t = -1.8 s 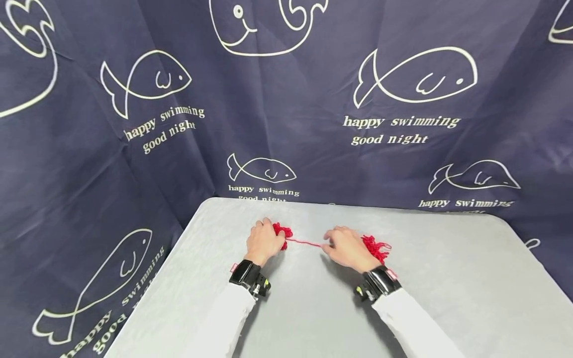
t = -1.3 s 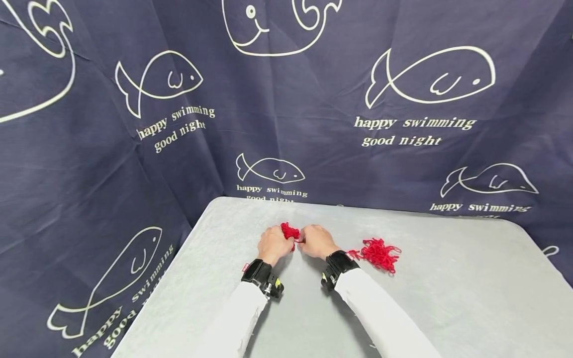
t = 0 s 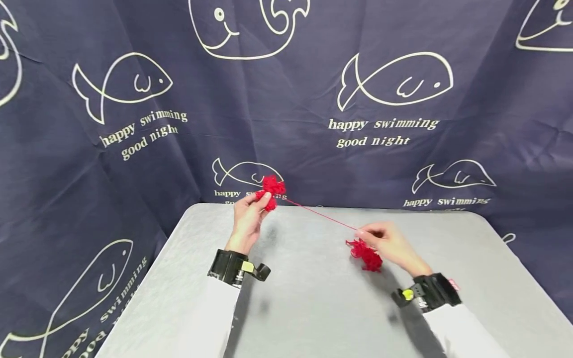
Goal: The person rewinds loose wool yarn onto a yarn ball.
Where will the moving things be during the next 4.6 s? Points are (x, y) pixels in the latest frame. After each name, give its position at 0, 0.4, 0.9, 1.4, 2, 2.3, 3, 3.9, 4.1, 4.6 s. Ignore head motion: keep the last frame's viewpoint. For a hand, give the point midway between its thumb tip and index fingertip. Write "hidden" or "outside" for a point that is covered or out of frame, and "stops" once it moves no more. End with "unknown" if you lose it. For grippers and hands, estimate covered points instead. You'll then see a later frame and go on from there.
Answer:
red yarn ball: (271, 192) (256, 188) (290, 197) (300, 195) (301, 186) (294, 181) (279, 176) (263, 175) (270, 175) (296, 183)
loose tangle of red yarn: (365, 255) (385, 255) (384, 256) (395, 260) (377, 252) (381, 252) (378, 249) (379, 253) (380, 253) (378, 245)
left hand: (267, 194) (253, 190) (287, 199) (295, 198) (297, 187) (291, 182) (275, 178) (259, 177) (265, 178) (291, 186)
right hand: (355, 237) (428, 248) (367, 231) (304, 207) (332, 209) (352, 208) (370, 199) (382, 224) (383, 228) (322, 200)

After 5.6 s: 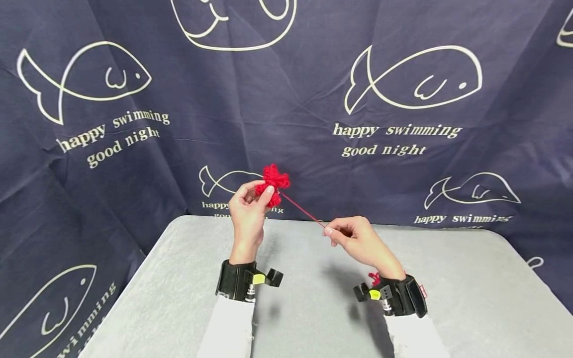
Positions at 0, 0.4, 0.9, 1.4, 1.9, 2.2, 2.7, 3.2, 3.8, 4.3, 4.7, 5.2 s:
red yarn ball: (273, 185) (282, 203) (326, 272) (336, 213) (311, 209) (326, 243) (336, 237) (329, 223) (309, 203) (338, 258) (323, 204) (322, 238)
loose tangle of red yarn: (376, 279) (381, 281) (384, 281) (423, 304) (384, 286) (387, 283) (378, 279) (377, 280) (381, 280) (384, 278) (377, 276) (385, 285)
left hand: (267, 186) (281, 205) (320, 273) (325, 221) (306, 213) (320, 247) (326, 245) (320, 232) (306, 210) (330, 260) (316, 211) (318, 242)
right hand: (323, 237) (330, 233) (360, 207) (329, 231) (324, 243) (344, 224) (336, 226) (336, 230) (325, 240) (344, 219) (329, 239) (346, 220)

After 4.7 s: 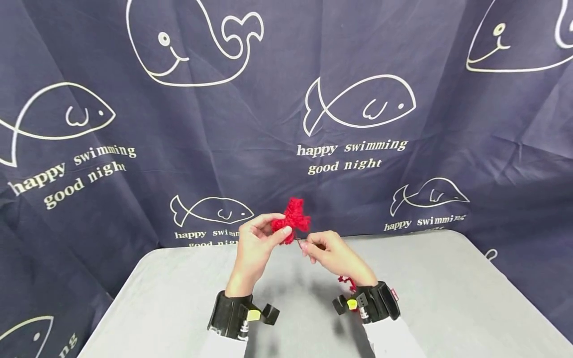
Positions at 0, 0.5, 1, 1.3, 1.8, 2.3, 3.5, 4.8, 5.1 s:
red yarn ball: (292, 220) (295, 253) (305, 250) (285, 217) (277, 225) (304, 279) (291, 248) (283, 232) (297, 260)
loose tangle of red yarn: (349, 284) (356, 292) (355, 292) (354, 295) (355, 292) (360, 295) (357, 293) (358, 293) (359, 299)
left hand: (286, 227) (291, 258) (296, 258) (277, 225) (273, 232) (298, 284) (286, 253) (279, 239) (292, 265)
right hand: (302, 254) (315, 232) (313, 233) (302, 250) (304, 253) (332, 222) (311, 242) (306, 255) (313, 245)

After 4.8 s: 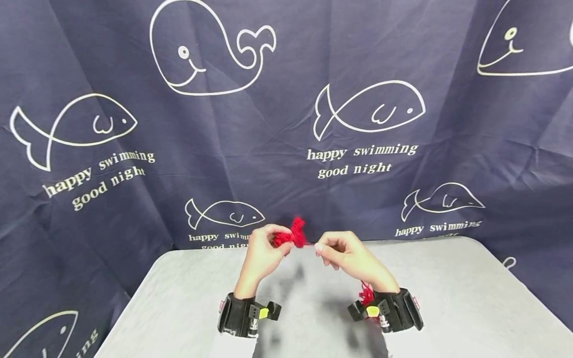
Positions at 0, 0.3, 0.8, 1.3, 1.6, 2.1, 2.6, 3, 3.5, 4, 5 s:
red yarn ball: (293, 235) (306, 262) (317, 281) (297, 238) (294, 243) (311, 293) (312, 252) (290, 228) (301, 265) (320, 295) (297, 252)
loose tangle of red yarn: (367, 295) (368, 301) (368, 305) (395, 307) (370, 315) (372, 308) (366, 305) (365, 305) (367, 305) (366, 304) (370, 310)
left hand: (288, 241) (301, 267) (310, 286) (291, 243) (291, 249) (306, 297) (302, 261) (287, 234) (298, 269) (312, 297) (294, 259)
right hand: (315, 256) (322, 247) (319, 254) (306, 272) (304, 275) (330, 248) (322, 257) (309, 274) (320, 257) (328, 243) (323, 269)

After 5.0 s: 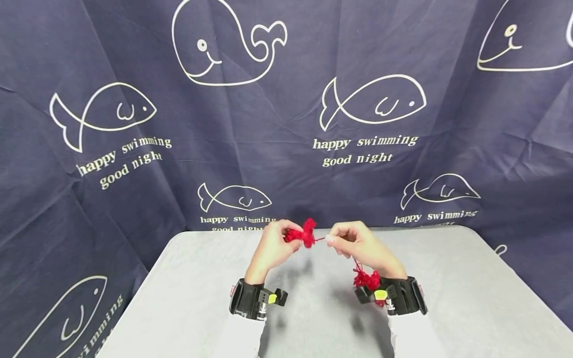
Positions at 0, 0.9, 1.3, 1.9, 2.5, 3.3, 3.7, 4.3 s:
red yarn ball: (303, 234) (319, 230) (300, 213) (291, 214) (293, 216) (322, 254) (330, 258) (315, 219)
loose tangle of red yarn: (368, 282) (366, 281) (364, 279) (363, 280) (363, 282) (361, 280) (361, 279) (355, 281)
left hand: (300, 239) (310, 238) (294, 217) (287, 216) (288, 220) (318, 258) (325, 263) (311, 225)
right hand: (327, 247) (331, 234) (327, 238) (325, 244) (318, 252) (338, 227) (340, 225) (324, 238)

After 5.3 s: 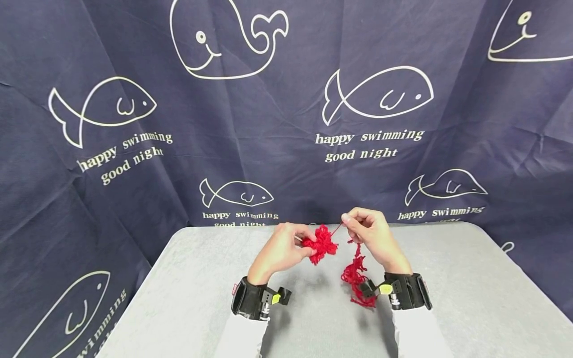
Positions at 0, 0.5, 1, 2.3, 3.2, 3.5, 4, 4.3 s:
red yarn ball: (321, 244) (329, 237) (303, 206) (318, 220) (316, 249) (327, 263) (314, 211) (297, 203)
left hand: (312, 249) (316, 241) (299, 215) (306, 228) (308, 254) (315, 266) (305, 221) (290, 212)
right hand: (341, 225) (333, 227) (315, 243) (325, 235) (338, 228) (336, 228) (323, 239) (317, 244)

